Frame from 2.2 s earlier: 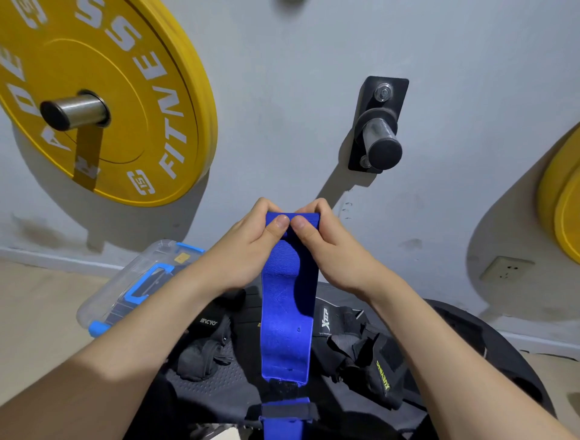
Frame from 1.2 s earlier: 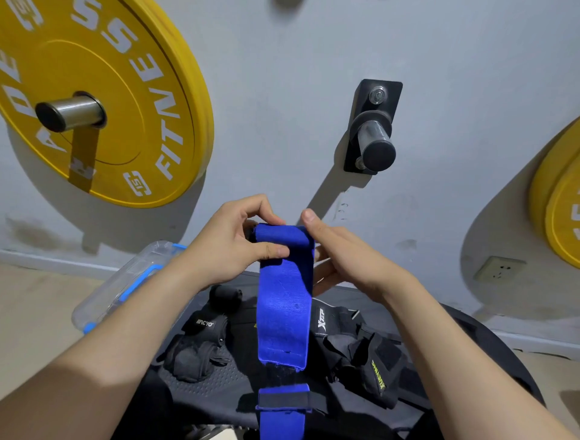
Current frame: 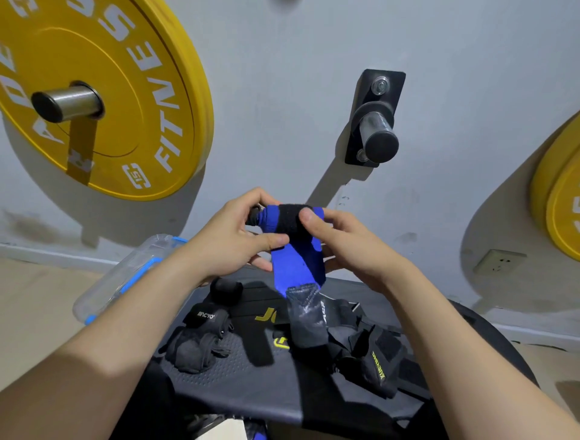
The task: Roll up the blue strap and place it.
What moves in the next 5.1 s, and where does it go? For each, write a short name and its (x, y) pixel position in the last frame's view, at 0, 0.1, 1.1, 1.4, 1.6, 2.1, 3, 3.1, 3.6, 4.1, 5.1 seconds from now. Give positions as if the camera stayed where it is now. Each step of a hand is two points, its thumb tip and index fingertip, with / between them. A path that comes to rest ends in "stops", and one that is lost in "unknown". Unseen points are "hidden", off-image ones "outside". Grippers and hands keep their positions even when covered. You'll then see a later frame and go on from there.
blue wrist strap (first): (293, 240) (289, 235) (244, 355) (241, 391) (252, 393) (251, 369) (214, 211) (230, 192) (241, 172) (257, 175) (262, 182)
blue wrist strap (second): (258, 434) (258, 434) (258, 434) (258, 434) (258, 434) outside (233, 386) (260, 349) (278, 285) (273, 287) (263, 285)
left hand: (283, 238)/(281, 219) (280, 239)/(283, 215) (245, 369)/(246, 342) (241, 409)/(242, 375) (252, 411)/(253, 380) (250, 383)/(251, 357) (228, 225)/(215, 206) (243, 210)/(232, 191) (242, 183)/(250, 179) (262, 180)/(259, 182) (266, 190)/(259, 183)
right hand: (299, 216)/(292, 221) (295, 227)/(293, 219) (282, 408)/(291, 429) outside outside outside (257, 313)/(244, 282) (252, 252)/(264, 263) (276, 212)/(268, 225) (273, 203)/(287, 207) (277, 212)/(275, 230)

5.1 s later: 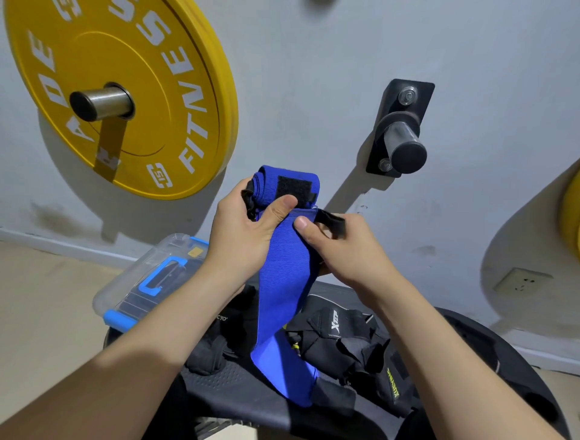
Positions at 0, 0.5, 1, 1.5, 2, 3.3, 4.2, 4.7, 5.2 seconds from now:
blue wrist strap (first): (286, 187) (292, 184) (307, 197) (302, 213) hidden hidden hidden hidden hidden
blue wrist strap (second): (284, 290) (292, 288) (306, 293) (290, 289) (285, 290) (282, 291) (297, 272) (294, 266) (328, 268)
left hand: (291, 195)/(283, 188) (292, 196)/(287, 178) (301, 216)/(298, 182) (291, 223)/(297, 201) (296, 239)/(297, 201) (309, 255)/(308, 214) (306, 221)/(297, 191) (296, 218)/(297, 198) (322, 280)/(303, 284)
right hand: (299, 218)/(296, 235) (300, 212)/(288, 215) (315, 219)/(304, 221) (303, 214)/(300, 212) (300, 225)/(292, 215) (309, 211)/(285, 226) (309, 222)/(295, 235) (308, 296)/(314, 298) (355, 233)/(350, 245)

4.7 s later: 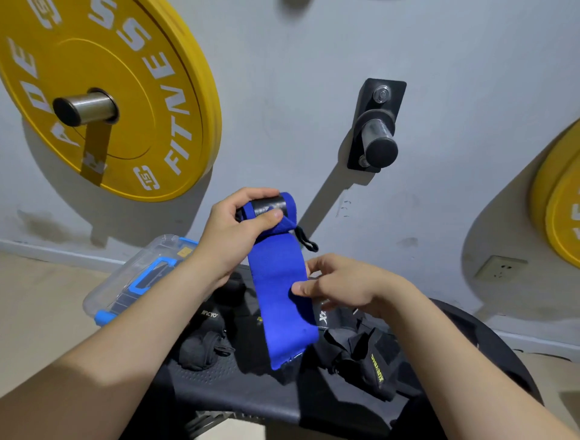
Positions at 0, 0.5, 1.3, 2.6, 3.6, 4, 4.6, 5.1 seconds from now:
blue wrist strap (second): (276, 259) (308, 259) (287, 232) (270, 236) (290, 226) (292, 227) (293, 238) (284, 243)
left hand: (279, 213)/(278, 194) (305, 271)/(287, 276) (282, 211)/(284, 216) (268, 204)/(264, 203) (264, 194)/(293, 228) (283, 199)/(300, 212) (307, 237)/(310, 241) (298, 283)/(284, 215)
right hand: (293, 287)/(300, 289) (335, 226)/(330, 237) (279, 240)/(285, 226) (309, 221)/(297, 210) (308, 207)/(304, 212) (303, 214)/(305, 202) (313, 204)/(307, 208) (296, 223)/(292, 225)

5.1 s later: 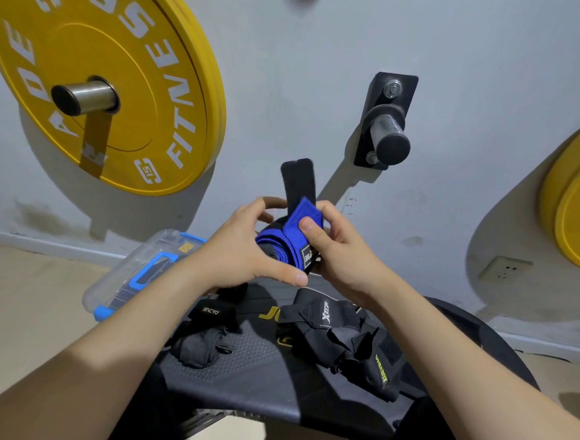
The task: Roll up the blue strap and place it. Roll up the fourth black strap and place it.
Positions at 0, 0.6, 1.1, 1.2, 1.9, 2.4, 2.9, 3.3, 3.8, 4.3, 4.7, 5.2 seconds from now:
blue wrist strap (second): (292, 240) (285, 234) (288, 234) (288, 237) (284, 236) (263, 290) (241, 293) (248, 291) (254, 298) stops
black strap with white XTEP logo: (320, 319) (320, 319) (320, 319) (320, 319) (320, 319) (320, 319) (320, 319) (320, 319) (325, 318) (349, 325) (385, 297) (432, 286)
black strap with yellow lettering: (378, 368) (378, 368) (378, 368) (378, 368) (378, 368) (378, 368) (378, 368) (378, 368) (378, 368) (399, 362) (399, 350) (404, 342)
left hand: (306, 282)/(291, 212) (303, 245)/(296, 219) (299, 262)/(295, 212) (296, 243)/(297, 209) (280, 215)/(275, 216) (214, 280)/(221, 270) (210, 293)/(213, 293) (228, 288)/(231, 292) (316, 306)/(323, 304) (352, 325)/(339, 316) (371, 278)/(366, 288) (380, 245)/(368, 250)
right hand: (303, 221)/(298, 222) (301, 218)/(291, 222) (293, 215)/(295, 221) (287, 216)/(283, 223) (295, 203)/(282, 217) (255, 298)/(268, 276) (239, 310)/(249, 281) (252, 312)/(250, 269) (359, 325)/(364, 319) (389, 352)/(398, 343) (389, 337)/(374, 293) (421, 320)/(430, 331)

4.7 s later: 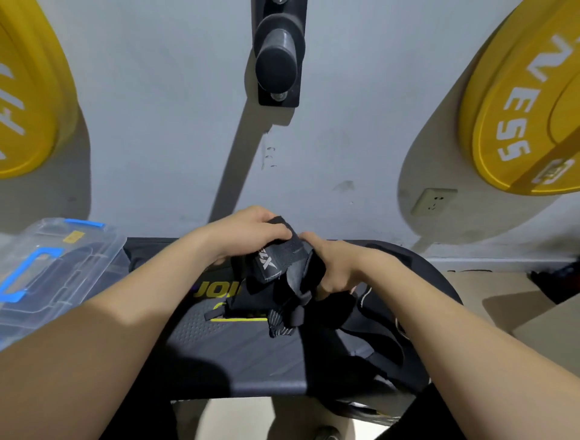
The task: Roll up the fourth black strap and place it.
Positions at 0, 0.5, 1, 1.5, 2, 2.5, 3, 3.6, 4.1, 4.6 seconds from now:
black strap with white XTEP logo: (272, 263) (278, 237) (272, 203) (305, 275) (306, 388) (283, 367) (276, 378) (308, 376) (315, 348) (265, 328)
black strap with yellow lettering: (328, 304) (334, 296) (322, 284) (322, 305) (308, 285) stops
black strap with white edging: (381, 318) (381, 318) (381, 318) (381, 318) (410, 344) (397, 336) (402, 343) (403, 340) (426, 363) (387, 379)
black strap with velcro tab: hidden hidden hidden hidden hidden (442, 318) (442, 318) (418, 272) (410, 216) (318, 192)
left hand: (290, 235)/(288, 247) (279, 198)/(268, 207) (262, 152)/(261, 169) (322, 192)/(293, 221) (308, 326)/(299, 335) (282, 325)/(281, 327) (291, 346)/(317, 332) (327, 324)/(317, 331) (357, 301)/(327, 260) (317, 232)/(318, 206)
right hand: (318, 293)/(302, 249) (348, 269)/(357, 279) (309, 279)/(313, 261) (330, 298)/(312, 267) (420, 340)/(421, 348) (378, 333)/(387, 333) (368, 315)/(362, 319) (436, 265)/(430, 244) (400, 209)/(405, 161) (285, 196)/(302, 152)

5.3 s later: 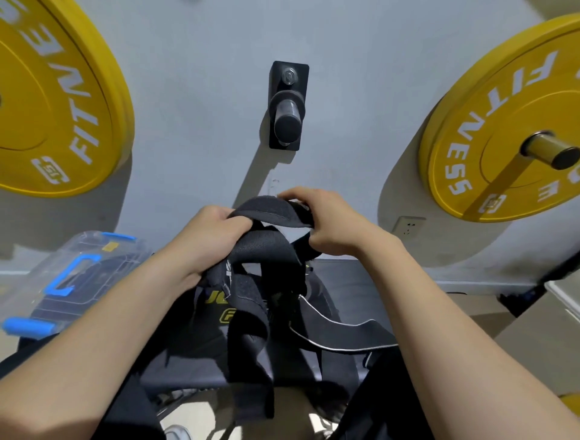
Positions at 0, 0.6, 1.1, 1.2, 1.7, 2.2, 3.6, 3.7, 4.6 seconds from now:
black strap with white XTEP logo: (237, 286) (207, 306) (213, 311) (216, 308) (219, 289) (200, 268) (225, 226) (231, 218) (230, 183)
black strap with white edging: (343, 334) (314, 338) stops
black strap with velcro tab: (276, 218) (261, 219) (268, 222) (260, 221) (276, 272) (251, 255) (273, 226) (274, 223) (254, 227)
left hand: (247, 230)/(255, 238) (232, 241)/(224, 257) (230, 259)/(232, 253) (229, 254)/(235, 252) (229, 232)/(230, 212) (234, 220)/(238, 238) (233, 210)/(239, 198) (236, 225)/(241, 218) (225, 188)/(239, 157)
right hand: (307, 239)/(280, 201) (266, 213)/(277, 240) (283, 191)/(284, 191) (280, 194)/(279, 186) (248, 266)/(224, 251) (237, 203)/(241, 212) (255, 190)/(258, 203) (259, 186)/(260, 198) (250, 191)/(255, 183)

